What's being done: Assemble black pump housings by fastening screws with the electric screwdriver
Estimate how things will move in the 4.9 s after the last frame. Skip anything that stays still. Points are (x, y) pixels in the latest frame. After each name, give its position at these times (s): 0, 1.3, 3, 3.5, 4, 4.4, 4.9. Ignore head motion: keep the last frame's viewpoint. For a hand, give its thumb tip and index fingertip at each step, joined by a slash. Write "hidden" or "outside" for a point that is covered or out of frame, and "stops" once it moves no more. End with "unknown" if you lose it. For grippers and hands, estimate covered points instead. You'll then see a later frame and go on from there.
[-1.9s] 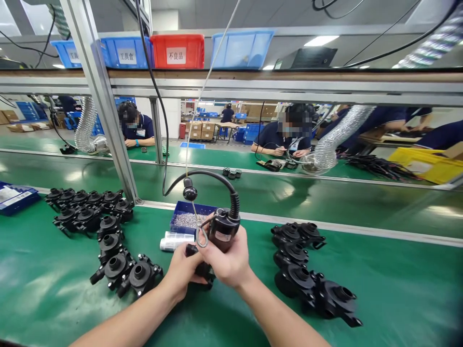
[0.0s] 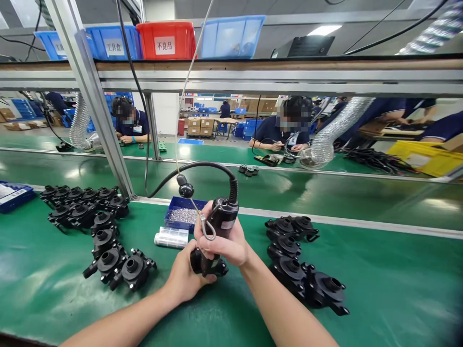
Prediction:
black electric screwdriver: (219, 227) (241, 205) (238, 213) stops
black pump housing: (207, 263) (399, 312) stops
black pump housing: (135, 270) (135, 270) (135, 270) (218, 283) (212, 282) stops
left hand: (215, 278)/(208, 256) (307, 321)/(302, 286) (222, 221)/(216, 224) (211, 264)/(203, 270) (203, 263)/(202, 272) (206, 263)/(205, 271) (208, 264)/(201, 269)
right hand: (200, 244)/(205, 226) (226, 198)/(232, 199) (216, 214)/(231, 225) (223, 254)/(219, 254) (219, 259)/(214, 259) (221, 270)/(214, 270) (221, 264)/(216, 265)

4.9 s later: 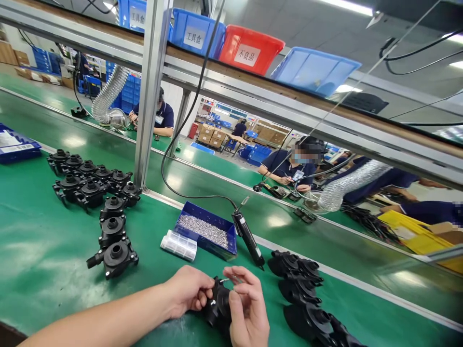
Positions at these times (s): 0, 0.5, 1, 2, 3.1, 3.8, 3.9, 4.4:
black electric screwdriver: (248, 239) (248, 239) (248, 239) (248, 239) (248, 239) (261, 241) (259, 245) (250, 252)
black pump housing: (219, 306) (222, 306) (222, 308) (209, 264) (209, 274) (216, 300) stops
left hand: (219, 286)/(211, 291) (222, 288)/(211, 292) (229, 294)/(213, 292) (213, 252)/(208, 251) (221, 264)/(209, 258) (232, 298)/(211, 285) (229, 296)/(211, 285) (227, 295)/(212, 286)
right hand: (236, 292)/(232, 292) (237, 297)/(233, 295) (232, 298)/(227, 287) (235, 278)/(229, 279) (242, 260)/(244, 257) (262, 221)/(262, 221) (255, 228)/(262, 227) (238, 238)/(248, 233)

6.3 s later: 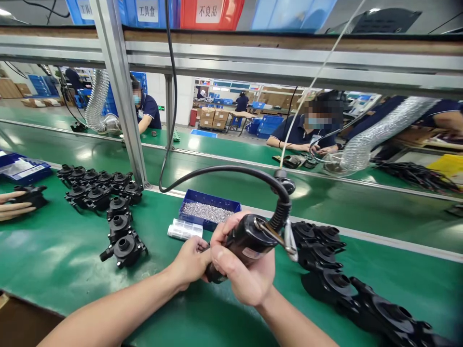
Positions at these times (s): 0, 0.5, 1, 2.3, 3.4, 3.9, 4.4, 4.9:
black electric screwdriver: (241, 247) (241, 248) (237, 237) (252, 214) stops
black pump housing: hidden hidden hidden (213, 259) (214, 263) (213, 265) (208, 267) (208, 268)
right hand: (211, 247)/(222, 237) (215, 246)/(223, 251) (222, 228)/(232, 225) (218, 217)/(221, 213) (227, 251)/(221, 254) (227, 252)/(217, 250) (227, 256)/(218, 253) (226, 257)/(220, 255)

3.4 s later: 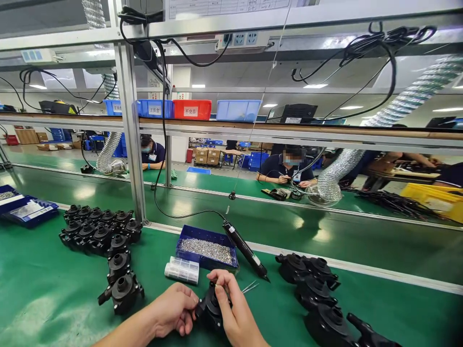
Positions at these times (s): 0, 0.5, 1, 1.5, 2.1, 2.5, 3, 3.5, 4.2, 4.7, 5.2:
black pump housing: (213, 307) (211, 310) (206, 313) (206, 315) (213, 313) (209, 302) (216, 306) (222, 313) (220, 314) (206, 297) (197, 272)
left hand: (204, 306)/(195, 312) (203, 309)/(197, 315) (207, 310)/(199, 319) (207, 297)/(200, 311) (205, 296)/(195, 308) (200, 276)/(198, 300) (203, 337)/(203, 338) (209, 298)/(202, 315) (210, 297)/(202, 308) (205, 281)/(202, 285) (184, 264)/(194, 261)
right hand: (220, 286)/(215, 291) (220, 287)/(212, 286) (220, 292)/(212, 290) (219, 292)/(213, 290) (218, 290)/(212, 288) (218, 284)/(213, 286) (222, 282)/(216, 284) (225, 287)/(222, 292) (221, 295)/(218, 295) (214, 297)/(211, 302) (219, 275)/(215, 285)

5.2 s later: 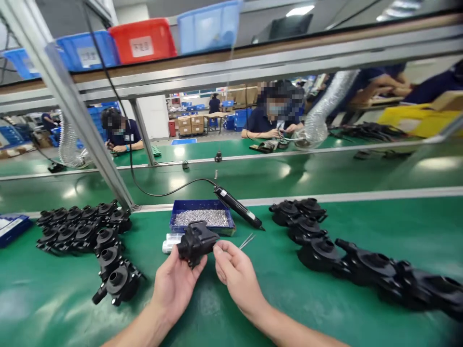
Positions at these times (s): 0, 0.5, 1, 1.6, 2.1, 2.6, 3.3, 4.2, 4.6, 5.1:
black electric screwdriver: (238, 207) (238, 207) (238, 207) (238, 207) (238, 207) (238, 207) (229, 199) (224, 229) (221, 230) (221, 233)
black pump housing: (196, 243) (206, 245) (206, 244) (207, 245) (208, 246) (196, 242) (206, 284) (217, 295) stops
left hand: (178, 242)/(188, 237) (185, 244)/(195, 236) (193, 247)/(203, 242) (192, 247)/(206, 242) (192, 247)/(207, 239) (188, 248)/(187, 234) (212, 271)/(205, 265) (221, 288)/(210, 275) (221, 287)/(212, 275) (222, 288)/(214, 270)
right hand: (215, 245)/(213, 254) (221, 246)/(215, 256) (212, 255)/(205, 248) (212, 254)/(206, 253) (213, 255)/(208, 255) (214, 251)/(215, 267) (220, 203)/(224, 193) (197, 222)/(206, 210) (188, 225)/(199, 212) (188, 229)/(199, 222)

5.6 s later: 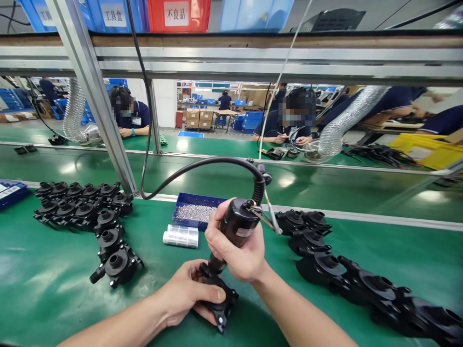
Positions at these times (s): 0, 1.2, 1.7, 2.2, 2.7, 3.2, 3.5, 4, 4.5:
black electric screwdriver: (231, 234) (223, 245) (226, 250) (224, 243) (235, 227) (228, 226) (231, 230) (253, 195) (253, 195)
black pump housing: (218, 297) hidden hidden hidden (216, 285) (214, 283) (216, 290) (224, 290) (212, 281)
right hand: (207, 228)/(217, 217) (191, 243)/(204, 225) (191, 250)/(204, 236) (194, 236)/(206, 233) (215, 218)/(226, 210) (198, 220)/(210, 215) (212, 213)/(221, 207) (239, 180)/(248, 180) (239, 182)/(248, 183)

